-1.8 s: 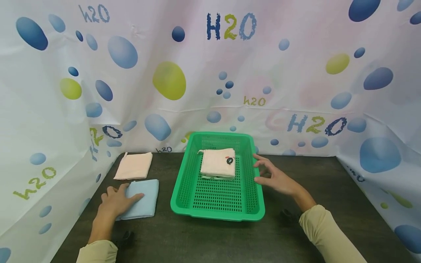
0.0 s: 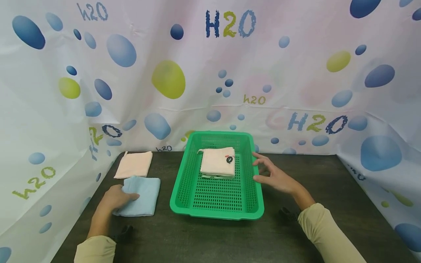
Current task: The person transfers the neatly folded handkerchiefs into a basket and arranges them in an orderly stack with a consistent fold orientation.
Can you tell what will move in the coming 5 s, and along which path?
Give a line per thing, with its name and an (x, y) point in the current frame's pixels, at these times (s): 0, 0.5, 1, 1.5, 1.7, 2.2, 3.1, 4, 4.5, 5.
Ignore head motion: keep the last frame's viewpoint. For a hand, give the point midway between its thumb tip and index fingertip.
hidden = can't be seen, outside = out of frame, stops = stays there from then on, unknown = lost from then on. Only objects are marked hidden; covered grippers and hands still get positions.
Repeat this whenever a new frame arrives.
light blue folded handkerchief: (140, 197) (139, 194) (139, 192) (138, 185) (138, 180) (139, 171) (161, 155) (178, 149) (185, 142) (200, 138)
left hand: (128, 194) (127, 189) (126, 185) (125, 177) (126, 172) (126, 161) (147, 148) (163, 141) (171, 135) (186, 131)

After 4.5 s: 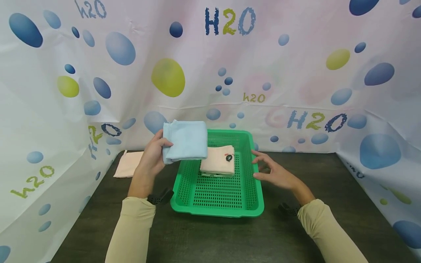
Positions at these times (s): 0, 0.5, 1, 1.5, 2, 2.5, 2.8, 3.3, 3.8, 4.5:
light blue folded handkerchief: (185, 141) (200, 136) (210, 135) (216, 135) (218, 141) (218, 145) (218, 146) (217, 151) (217, 153) (216, 155)
left hand: (170, 134) (185, 129) (195, 129) (201, 129) (203, 134) (205, 135) (205, 137) (204, 139) (205, 140) (215, 141)

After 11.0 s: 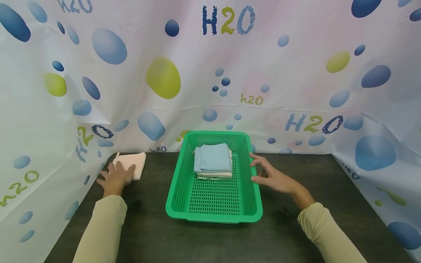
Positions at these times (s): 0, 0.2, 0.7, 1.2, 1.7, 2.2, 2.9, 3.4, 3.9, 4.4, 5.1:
left hand: (123, 165) (122, 166) (115, 169) (116, 171) (117, 171) (117, 171) (117, 173) (118, 174) (116, 173) (115, 172) (116, 168)

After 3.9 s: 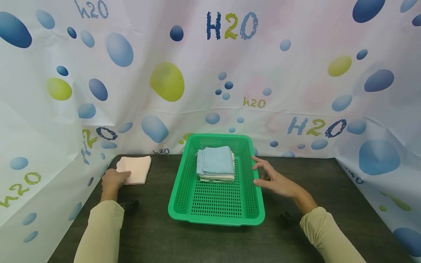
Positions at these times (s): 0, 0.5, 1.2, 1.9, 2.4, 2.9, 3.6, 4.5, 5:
pale peach folded handkerchief: (134, 170) (134, 169) (133, 166) (133, 159) (135, 155) (136, 151) (142, 146) (158, 138) (171, 134)
left hand: (120, 174) (118, 173) (119, 169) (120, 161) (121, 156) (124, 153) (128, 146) (144, 136) (156, 133)

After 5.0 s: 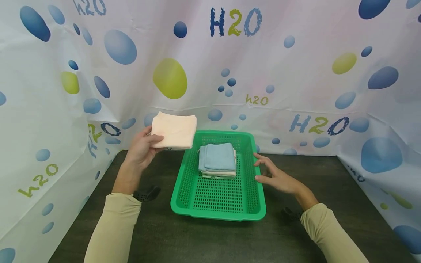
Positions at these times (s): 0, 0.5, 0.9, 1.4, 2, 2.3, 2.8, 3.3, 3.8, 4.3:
pale peach folded handkerchief: (174, 131) (183, 130) (189, 128) (203, 131) (217, 132) (221, 132) (222, 135) (223, 141) (221, 144) (219, 150)
left hand: (159, 129) (170, 128) (177, 127) (191, 129) (205, 130) (209, 130) (211, 134) (213, 139) (210, 143) (207, 147)

